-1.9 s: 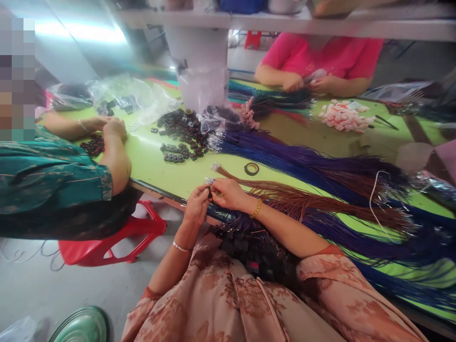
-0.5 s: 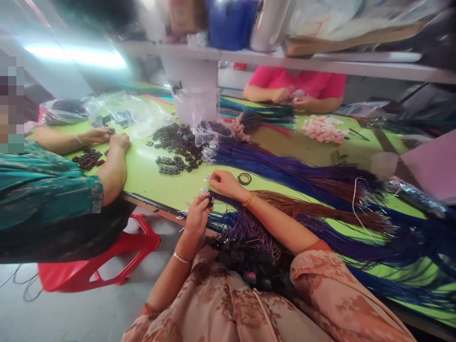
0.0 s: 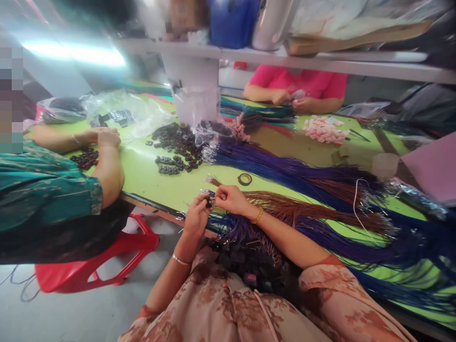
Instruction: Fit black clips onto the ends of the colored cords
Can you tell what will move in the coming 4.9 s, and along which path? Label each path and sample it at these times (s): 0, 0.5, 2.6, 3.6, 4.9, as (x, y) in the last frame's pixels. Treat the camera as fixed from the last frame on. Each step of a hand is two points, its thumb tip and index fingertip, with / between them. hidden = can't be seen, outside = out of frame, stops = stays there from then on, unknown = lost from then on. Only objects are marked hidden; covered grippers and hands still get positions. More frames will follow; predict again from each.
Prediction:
small black clip: hidden hidden (169, 182) (199, 199) (199, 202)
left hand: (208, 200)/(207, 195) (212, 201)/(209, 197) (175, 188)/(169, 178) (198, 202)/(199, 190) (198, 200)/(198, 194)
right hand: (216, 201)/(218, 202) (215, 202)/(217, 204) (203, 194)/(204, 195) (207, 203)/(207, 204) (219, 192)/(218, 193)

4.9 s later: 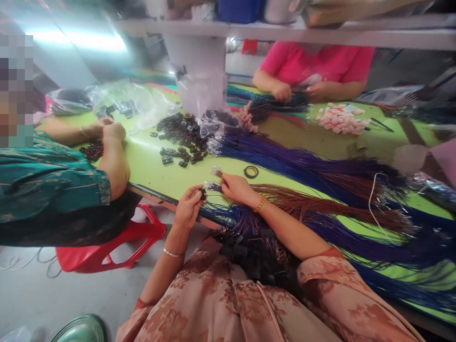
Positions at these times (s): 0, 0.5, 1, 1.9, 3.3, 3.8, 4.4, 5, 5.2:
small black clip: (203, 194) (208, 192) (208, 192) (215, 190) (214, 190) (214, 192) (215, 191) hidden hidden
left hand: (203, 192)/(202, 186) (207, 191)/(207, 186) (207, 191)/(207, 186) (214, 189)/(210, 187) (212, 190)/(210, 187) (213, 190)/(211, 187) (215, 192)/(213, 189) (286, 267)/(287, 251) (233, 207)/(234, 197)
right hand: (224, 185)/(222, 185) (216, 192)/(216, 193) (215, 193)/(217, 197) (221, 182)/(221, 186) (218, 186)/(220, 188) (220, 191)/(222, 192) (220, 193)/(220, 195) (210, 204)/(211, 204) (210, 201)/(209, 203)

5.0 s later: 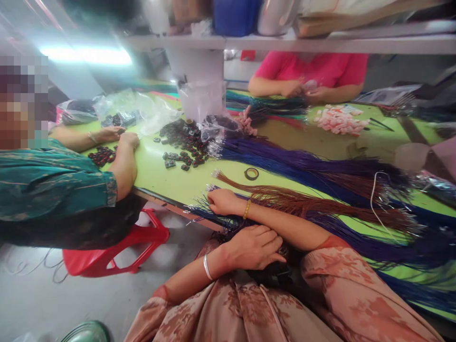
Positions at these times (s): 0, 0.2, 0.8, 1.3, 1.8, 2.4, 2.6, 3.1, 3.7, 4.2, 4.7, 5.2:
small black clip: hidden hidden (178, 170) (202, 188) (206, 189) (207, 191) (209, 194) (206, 195) (208, 194) (210, 194) (212, 194) (214, 193)
left hand: (288, 267)/(289, 251) (234, 208)/(235, 198) (188, 174)/(186, 167) (201, 186)/(199, 180) (205, 190)/(203, 182) (208, 192)/(206, 184) (210, 194)/(208, 186) (206, 197)/(206, 190) (208, 195)/(208, 188) (210, 195)/(210, 187) (214, 196)/(211, 189) (214, 194)/(212, 187)
right hand: (213, 206)/(213, 206) (212, 203)/(211, 205) (208, 190)/(210, 187) (212, 188)/(213, 190) (215, 191)/(217, 196) (212, 193)/(214, 197) (213, 196)/(214, 199) (225, 189)/(225, 191) (214, 189)/(215, 191) (217, 196)/(219, 197) (217, 197)/(218, 198) (225, 181)/(226, 183)

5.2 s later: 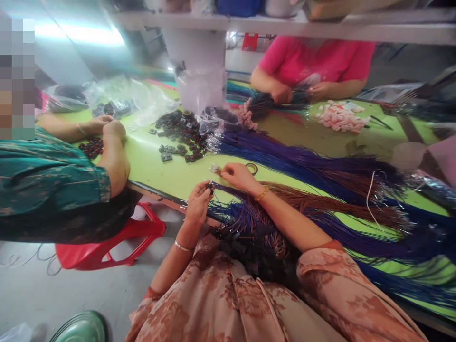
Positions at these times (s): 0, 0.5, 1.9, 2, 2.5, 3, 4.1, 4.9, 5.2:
small black clip: hidden hidden hidden hidden hidden hidden (182, 174) (198, 189) (200, 192)
left hand: (212, 190)/(209, 183) (211, 189)/(209, 182) (214, 191)/(212, 183) (213, 190)/(211, 183) (242, 211)/(248, 199) (252, 229)/(260, 219) (185, 179)/(180, 169) (198, 193)/(198, 182) (202, 195)/(200, 184)
right hand: (222, 176)/(223, 179) (229, 171)/(229, 172) (217, 188)/(218, 190) (218, 189)/(219, 191) (218, 183)/(219, 187) (208, 199)/(207, 202) (211, 190)/(210, 192) (207, 194)/(209, 196) (205, 196)/(207, 198)

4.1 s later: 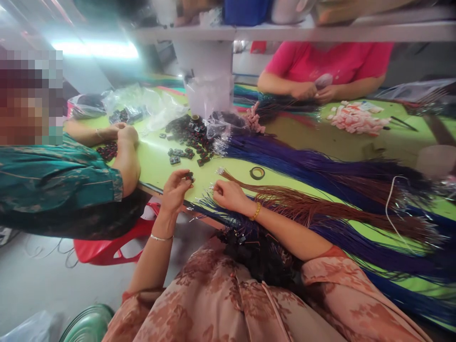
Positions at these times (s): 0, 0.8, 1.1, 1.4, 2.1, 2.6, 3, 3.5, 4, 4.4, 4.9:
small black clip: (190, 177) (205, 192) (206, 194) (207, 198) (204, 195) (204, 196) (209, 195) stops
left hand: (192, 181)/(188, 172) (204, 196)/(205, 184) (208, 198)/(207, 187) (210, 201)/(209, 190) (206, 200)/(204, 190) (206, 197)/(204, 190) (210, 196)/(208, 191) (214, 194)/(211, 189) stops
right hand: (217, 193)/(217, 194) (213, 197)/(215, 199) (212, 198)/(213, 201) (210, 202)/(213, 203) (215, 191)/(214, 195) (218, 203)/(217, 206) (227, 190)/(227, 189) (228, 187)/(229, 187) (228, 186)/(228, 187) (219, 190)/(219, 192) (220, 196)/(219, 197)

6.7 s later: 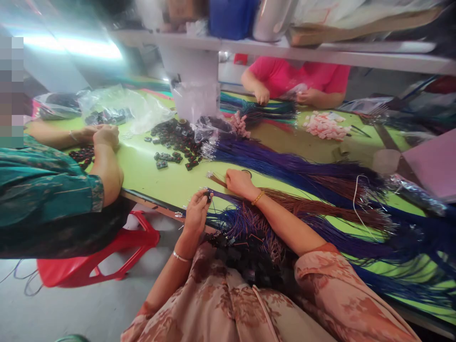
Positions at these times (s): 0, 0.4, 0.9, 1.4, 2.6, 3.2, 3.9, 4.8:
left hand: (207, 196)/(206, 192) (207, 197)/(206, 192) (207, 196)/(206, 191) (211, 199)/(208, 192) (258, 251)/(265, 234) (185, 176)/(188, 176) (187, 191)/(185, 187) (192, 197)/(194, 193)
right hand: (228, 177)/(228, 179) (213, 180)/(212, 181) (215, 195)/(217, 199) (215, 197)/(217, 200) (202, 202)/(203, 203) (203, 203)/(205, 202) (197, 194)/(197, 197) (202, 202)/(203, 204)

